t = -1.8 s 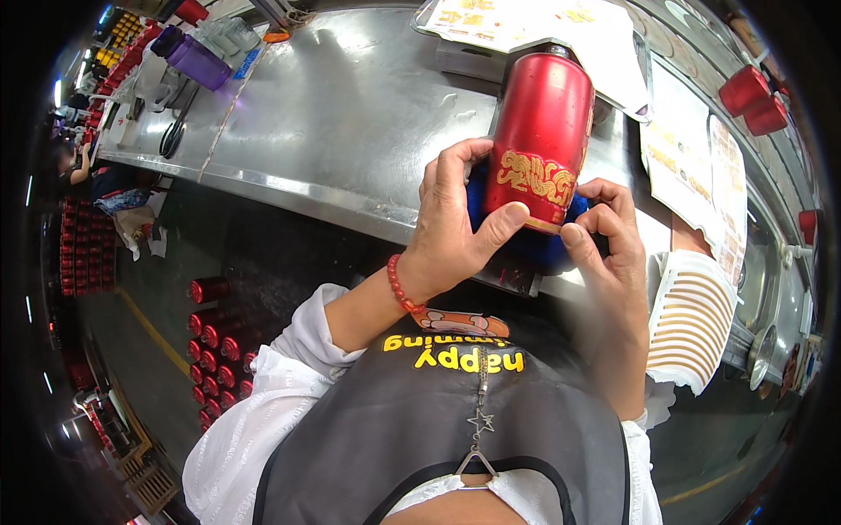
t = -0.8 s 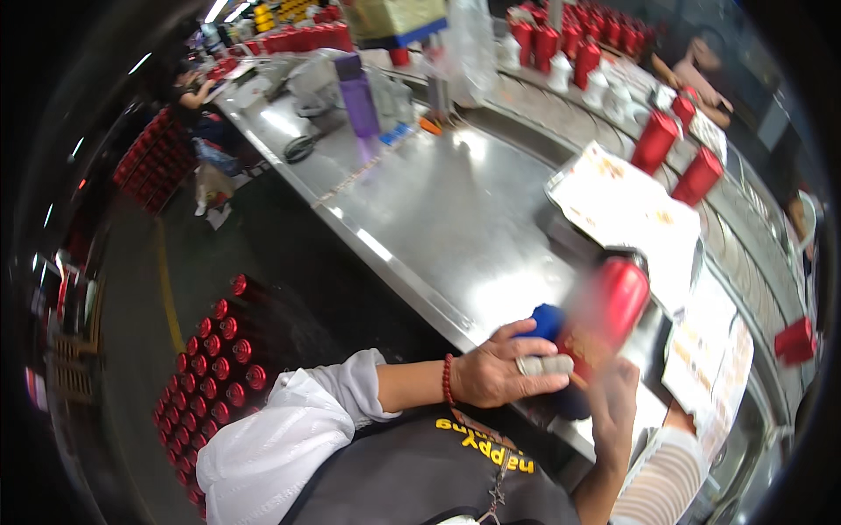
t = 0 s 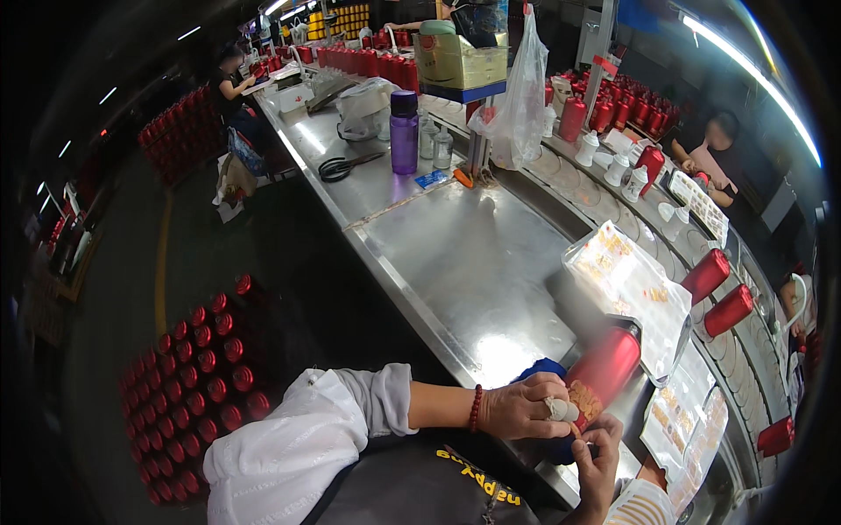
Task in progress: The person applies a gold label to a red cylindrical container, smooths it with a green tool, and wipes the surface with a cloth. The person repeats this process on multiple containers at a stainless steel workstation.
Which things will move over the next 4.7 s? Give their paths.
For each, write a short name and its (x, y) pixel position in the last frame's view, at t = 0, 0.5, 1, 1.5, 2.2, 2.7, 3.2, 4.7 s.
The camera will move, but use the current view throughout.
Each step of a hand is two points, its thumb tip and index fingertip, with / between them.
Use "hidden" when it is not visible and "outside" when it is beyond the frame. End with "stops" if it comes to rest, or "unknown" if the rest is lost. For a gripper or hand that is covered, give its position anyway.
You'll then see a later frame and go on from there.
thin gold label strip: (577, 432) (578, 433) (576, 428) (576, 427) (580, 428) (564, 419) (568, 426) (570, 432)
left hand: (553, 430)/(566, 429) (566, 432)/(593, 415) (548, 431)/(568, 425) (572, 428)/(599, 400) (544, 427)/(569, 427) (560, 424)/(588, 370) (532, 421)/(550, 421) (535, 425)/(555, 430)

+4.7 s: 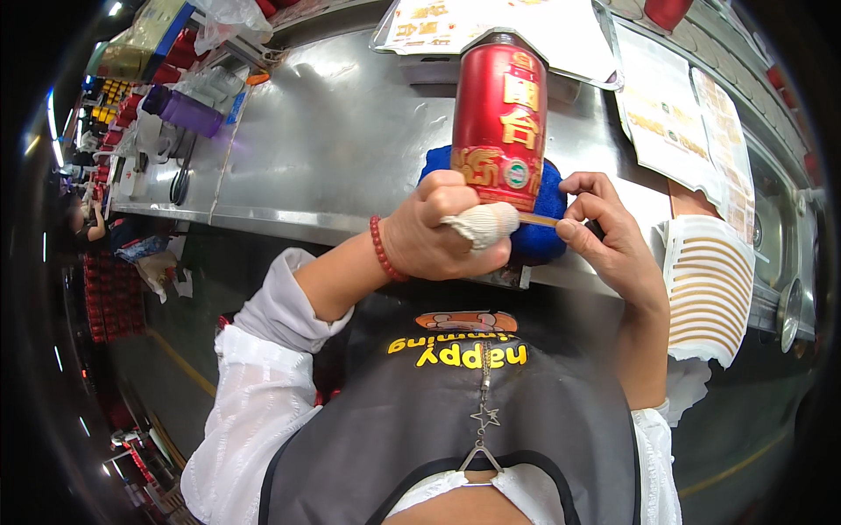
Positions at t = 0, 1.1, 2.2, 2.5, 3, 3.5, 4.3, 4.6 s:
thin gold label strip: (535, 219) (538, 220) (520, 217) (527, 217) (520, 216) (518, 215) (501, 214) (509, 216)
left hand: (486, 238)/(508, 232) (490, 237)/(505, 246) (484, 236)/(507, 230) (485, 236)/(509, 234) (480, 236)/(503, 231) (478, 232)/(498, 233) (477, 217)/(456, 151) (498, 207)/(464, 132)
right hand: (559, 230)/(570, 229) (556, 230)/(569, 232) (544, 224)/(558, 227) (544, 222)/(558, 224) (539, 219)/(554, 224) (537, 218)/(553, 222) (550, 239)/(546, 202) (539, 253)/(529, 214)

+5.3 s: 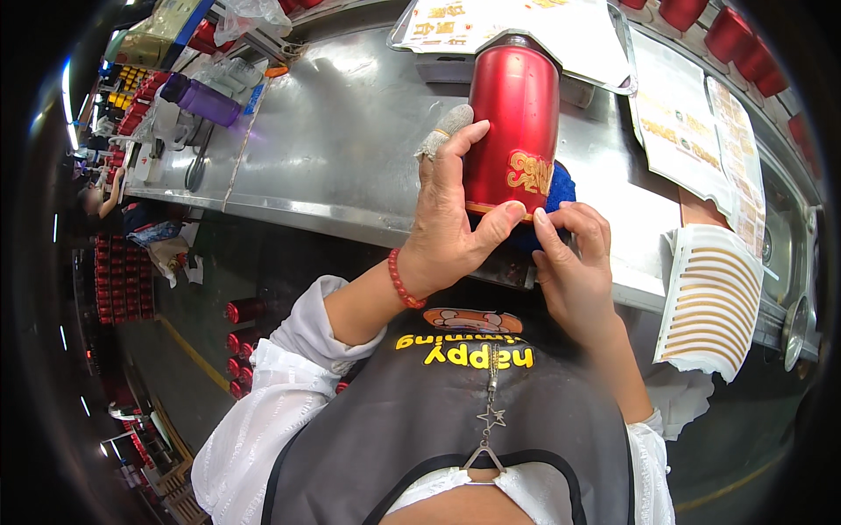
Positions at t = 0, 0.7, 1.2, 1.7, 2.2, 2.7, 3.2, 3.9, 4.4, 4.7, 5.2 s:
green plastic scraper: hidden hidden (578, 242) hidden hidden hidden hidden hidden (573, 237) (541, 228) (552, 234)
left hand: (520, 209)/(481, 126) (515, 208)/(479, 128) (506, 229)/(490, 144) (513, 217)/(497, 143) (502, 225)/(498, 144) (503, 204)/(487, 129) (513, 213)/(478, 120) (508, 203)/(469, 117) (495, 234)/(502, 201) (504, 215)/(492, 145) (508, 218)/(480, 133)

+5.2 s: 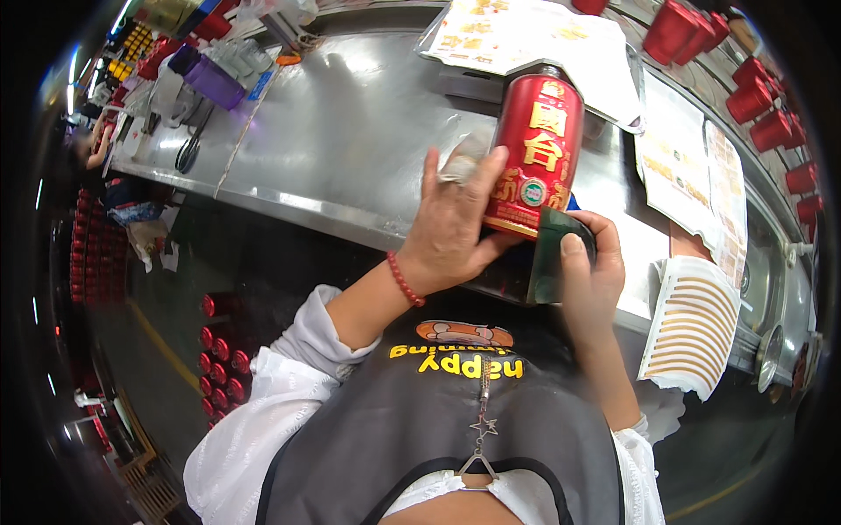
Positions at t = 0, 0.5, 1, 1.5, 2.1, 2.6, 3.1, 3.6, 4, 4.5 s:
green plastic scraper: (559, 255) (571, 255) (571, 257) (535, 240) (537, 241) (535, 279) (573, 265) hidden hidden hidden
left hand: (516, 237)/(505, 153) (520, 235)/(526, 148) (515, 238)/(503, 149) (521, 240)/(521, 150) (522, 238)/(523, 153) (520, 245)/(508, 151) (512, 246)/(492, 148) (524, 241)/(490, 145) (526, 252)/(505, 150) (514, 242)/(486, 149)
right hand: (567, 236)/(567, 216) (583, 237)/(581, 219) (582, 243)/(584, 225) (538, 263)/(538, 250) (545, 268)/(540, 248) (551, 288)/(551, 264) (559, 279)/(574, 257) (565, 263)/(553, 225) (562, 275)/(549, 246) (586, 253)/(594, 217)

